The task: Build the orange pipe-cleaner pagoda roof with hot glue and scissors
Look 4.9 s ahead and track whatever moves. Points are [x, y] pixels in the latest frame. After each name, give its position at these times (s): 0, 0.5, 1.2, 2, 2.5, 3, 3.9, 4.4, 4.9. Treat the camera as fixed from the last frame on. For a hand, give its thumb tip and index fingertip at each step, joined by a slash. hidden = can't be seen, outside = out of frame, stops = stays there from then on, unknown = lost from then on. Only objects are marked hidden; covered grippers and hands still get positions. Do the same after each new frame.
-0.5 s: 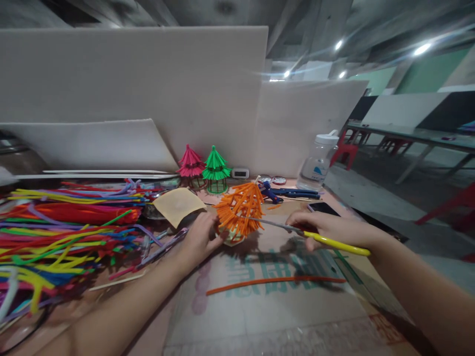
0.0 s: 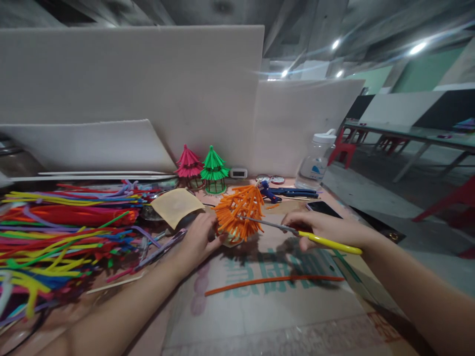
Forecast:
orange pipe-cleaner pagoda: [239, 215] [239, 214] [239, 214] [227, 218] [227, 218] [232, 218] [232, 215] [228, 217] [227, 219]
scissors with yellow and red handles: [303, 234] [301, 234] [299, 234] [277, 226] [269, 222] [271, 222] [297, 206] [305, 217] [307, 220]
left hand: [225, 234]/[223, 224] [225, 235]/[224, 223] [225, 234]/[223, 227] [214, 231]/[224, 224] [214, 231]/[222, 224] [222, 235]/[225, 221] [227, 240]/[227, 217] [215, 231]/[225, 220] [220, 230]/[227, 217]
right hand: [292, 250]/[286, 234] [292, 251]/[285, 235] [285, 249]/[288, 243] [278, 228]/[271, 215] [272, 224]/[267, 215] [273, 224]/[268, 214] [289, 212]/[287, 202] [304, 234]/[288, 219] [307, 238]/[291, 224]

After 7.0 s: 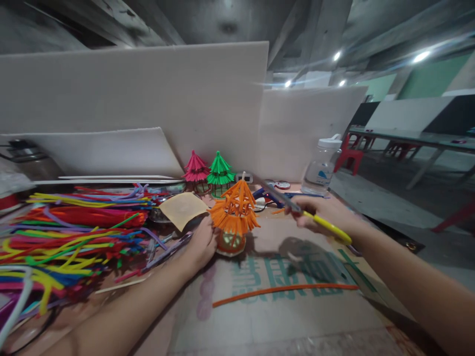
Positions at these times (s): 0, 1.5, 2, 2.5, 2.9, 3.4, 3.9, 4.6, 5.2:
orange pipe-cleaner pagoda: hidden [238, 223] [239, 220] [240, 217] stops
scissors with yellow and red handles: [306, 214] [287, 222] stops
long orange pipe cleaner: [285, 288] [285, 288] [285, 288] [285, 288] [281, 271] [315, 251] stops

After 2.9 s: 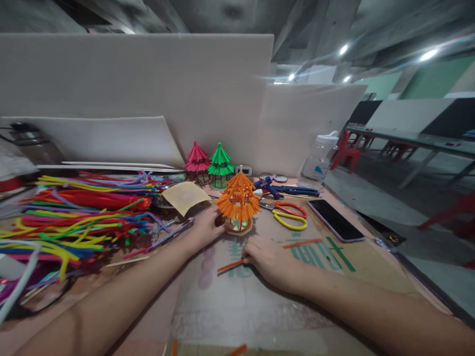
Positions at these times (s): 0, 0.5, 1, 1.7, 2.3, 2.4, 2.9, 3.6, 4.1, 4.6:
long orange pipe cleaner: [273, 251] [304, 234] stops
left hand: [232, 223]/[231, 217] [209, 200]/[212, 201] [224, 197]/[222, 201] [220, 197]/[213, 203] [223, 209]/[213, 218] [218, 208]/[211, 216] [215, 192]/[213, 199] [231, 206]/[219, 216] [216, 190]/[206, 204] [227, 199]/[226, 199]
right hand: [245, 260]/[247, 263] [257, 229]/[259, 222] [253, 222]/[252, 225] [251, 225]/[248, 224] [252, 225]/[248, 224] [252, 225]/[249, 225] [254, 224]/[251, 223] stops

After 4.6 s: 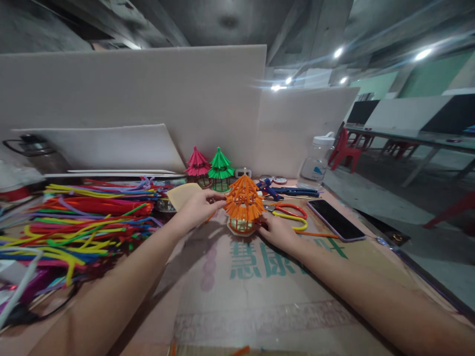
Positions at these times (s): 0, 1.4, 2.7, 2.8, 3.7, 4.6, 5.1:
orange pipe-cleaner pagoda: [244, 204] [244, 205] [245, 206] [246, 206] [246, 205] [245, 204] [255, 218]
pale yellow paper square: [183, 195] [183, 195] [193, 199] [194, 198] [188, 200] stops
left hand: [227, 202]/[226, 202] [238, 202]/[233, 207] [188, 205]/[191, 200] [188, 207]/[191, 200] unknown
right hand: [256, 225]/[253, 224] [254, 226]/[254, 228] [256, 228]/[254, 228] [257, 227]/[254, 228] [257, 224]/[254, 223] [266, 225]/[266, 231] [276, 242]/[276, 247]

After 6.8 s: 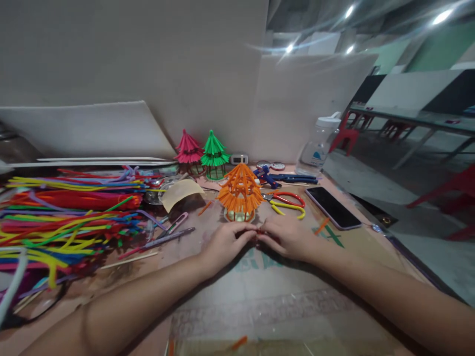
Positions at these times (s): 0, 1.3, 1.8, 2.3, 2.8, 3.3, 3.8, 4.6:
long orange pipe cleaner: [315, 232] [298, 245] [285, 220] [283, 215] [291, 218] [288, 229] [291, 221] [292, 224]
left hand: [253, 233]/[259, 235] [226, 183]/[224, 200] [244, 159]/[247, 158] [243, 158]/[243, 160] [241, 157]/[240, 158] [245, 159]/[242, 161] [242, 165]/[241, 168] [229, 151]/[222, 155]
right hand: [261, 235]/[263, 237] [264, 214]/[270, 225] [257, 183]/[263, 193] [259, 178]/[265, 190] [263, 181]/[270, 193] [255, 190]/[264, 203] [262, 182]/[269, 194] [262, 182]/[268, 194]

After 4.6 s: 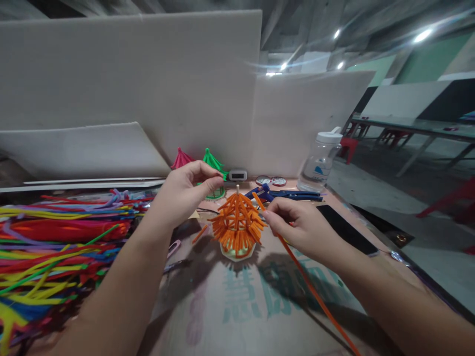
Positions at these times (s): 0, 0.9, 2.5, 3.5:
orange pipe-cleaner pagoda: [238, 226] [238, 226] [226, 224] [233, 224]
long orange pipe cleaner: [304, 276] [307, 290] [236, 334] [236, 334]
blue hot glue gun: [262, 194] [262, 194] [282, 185] [298, 200]
left hand: [225, 179]/[217, 182] [238, 195]/[235, 202] [226, 185]/[226, 185] [233, 194]/[232, 193]
right hand: [264, 213]/[272, 227] [259, 224]/[268, 239] [271, 192]/[270, 194] [278, 206]/[274, 206]

